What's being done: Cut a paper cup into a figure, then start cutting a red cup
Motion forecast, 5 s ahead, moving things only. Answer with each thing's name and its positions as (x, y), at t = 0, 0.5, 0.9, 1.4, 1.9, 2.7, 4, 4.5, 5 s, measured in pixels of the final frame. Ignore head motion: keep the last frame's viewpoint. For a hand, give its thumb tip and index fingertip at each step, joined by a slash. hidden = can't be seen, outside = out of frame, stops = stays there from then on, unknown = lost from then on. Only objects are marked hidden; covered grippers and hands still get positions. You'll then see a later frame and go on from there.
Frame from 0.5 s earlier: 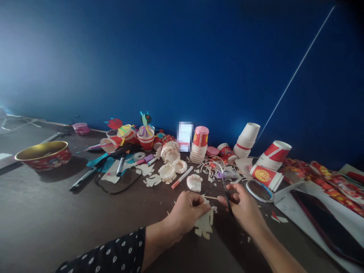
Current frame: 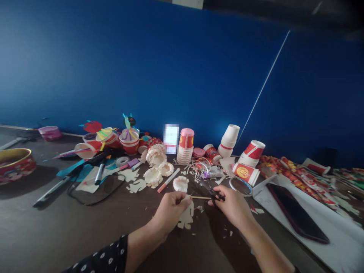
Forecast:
white paper cutout figure: (186, 214) (187, 212) (187, 217) (186, 219) (188, 216) (192, 222) (191, 216) stops
white tape roll: (241, 187) (241, 187) (241, 187) (241, 187) (241, 187) (241, 187) (237, 186) (231, 179) (224, 187)
left hand: (194, 198)/(191, 208) (195, 202)/(193, 201) (194, 201)/(191, 208) (192, 204)/(190, 210) (193, 203)/(191, 210) (199, 213)/(198, 218) (196, 207)/(198, 210) (196, 206)/(197, 208) (199, 209)/(197, 202)
right hand: (212, 200)/(211, 191) (215, 204)/(212, 188) (217, 201)/(213, 190) (221, 200)/(218, 191) (219, 199)/(217, 189) (220, 198)/(216, 189) (234, 187)/(233, 184) (233, 176)/(229, 176) (225, 185)/(226, 187)

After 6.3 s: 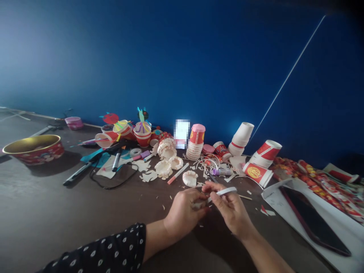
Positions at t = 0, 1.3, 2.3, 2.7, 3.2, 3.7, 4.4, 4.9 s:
white paper cutout figure: (200, 206) (202, 209) (204, 213) (204, 213) (204, 213) (203, 207) (202, 209) (201, 211)
white tape roll: (224, 193) (229, 193) (228, 195) (228, 195) (228, 197) (230, 196) stops
left hand: (207, 207)/(210, 201) (208, 202)/(207, 192) (210, 202)/(208, 201) (210, 200)/(210, 201) (206, 196)/(208, 202) (204, 191)/(204, 199) stops
right hand: (211, 193)/(205, 186) (211, 194)/(208, 185) (210, 196)/(206, 185) (210, 196)/(206, 185) (210, 197)/(205, 186) (213, 195)/(210, 188) (212, 194)/(211, 196) (213, 194)/(210, 192)

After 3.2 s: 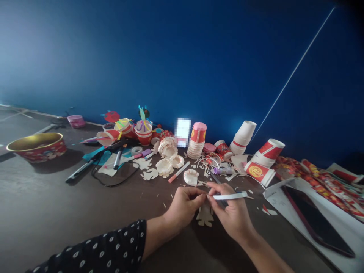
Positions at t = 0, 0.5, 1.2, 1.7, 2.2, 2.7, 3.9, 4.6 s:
white tape roll: (230, 196) (231, 196) (233, 194) (232, 194) (230, 192) (222, 190) (227, 183) (219, 184)
left hand: (207, 195)/(209, 200) (205, 190)/(205, 198) (208, 192)/(206, 197) (206, 191)/(203, 197) (204, 191)/(201, 197) (205, 189)/(201, 196) (209, 192)/(205, 195) (213, 195)/(209, 200)
right hand: (211, 196)/(206, 185) (214, 194)/(211, 187) (213, 193)/(212, 195) (214, 193)/(211, 191) (213, 193)/(214, 196) (209, 201)/(206, 201) (221, 184)/(220, 186) (214, 191)/(212, 191)

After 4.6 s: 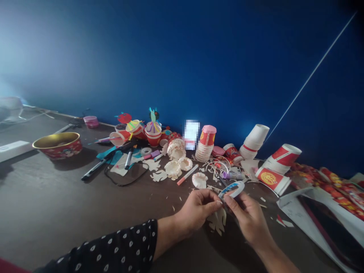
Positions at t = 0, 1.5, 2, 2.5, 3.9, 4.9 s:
white paper cutout figure: (217, 218) (213, 211) (219, 214) (222, 215) (222, 221) (220, 222)
white tape roll: (231, 190) (254, 197) stops
left hand: (226, 202)/(221, 206) (218, 193)/(214, 200) (218, 195)/(218, 195) (215, 196)/(216, 197) (217, 201)/(213, 206) (215, 201)/(214, 209)
right hand: (226, 197)/(223, 197) (222, 199)/(220, 198) (219, 201)/(218, 207) (219, 202)/(218, 206) (219, 204)/(216, 208) (218, 205)/(213, 208)

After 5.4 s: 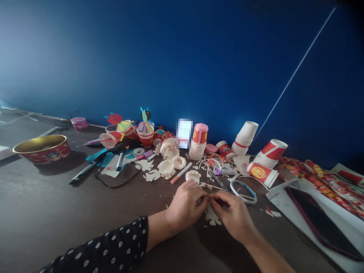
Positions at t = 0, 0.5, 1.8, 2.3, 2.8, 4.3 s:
white paper cutout figure: (212, 215) (212, 215) (214, 216) (212, 217) (212, 216) (214, 205)
right hand: (210, 199)/(204, 200) (210, 200)/(205, 201) (211, 202)/(207, 206) (209, 201)/(203, 201) (209, 201)/(204, 202) (213, 192)/(210, 188)

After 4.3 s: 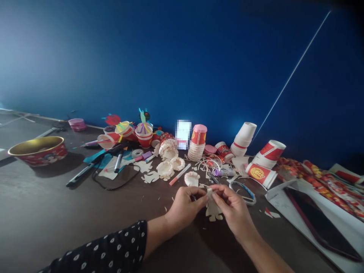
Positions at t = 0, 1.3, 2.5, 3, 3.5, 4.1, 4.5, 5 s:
white paper cutout figure: (213, 206) (208, 208) (206, 209) (204, 205) (203, 204) stops
purple glue tube: (224, 172) (224, 172) (225, 176) (231, 171) (215, 182) (214, 184) (217, 182) (229, 173)
left hand: (207, 197)/(208, 201) (206, 199)/(205, 204) (205, 201)/(207, 202) (204, 198)/(205, 193) (206, 195)/(205, 192) (206, 195)/(205, 193) (206, 195)/(205, 193) (202, 195)/(202, 193)
right hand: (212, 194)/(209, 190) (214, 195)/(212, 198) (230, 178)/(226, 174) (228, 173)/(229, 171) (212, 187)/(213, 181) (210, 190)/(210, 182) (213, 187)/(215, 182) (224, 176)/(228, 173)

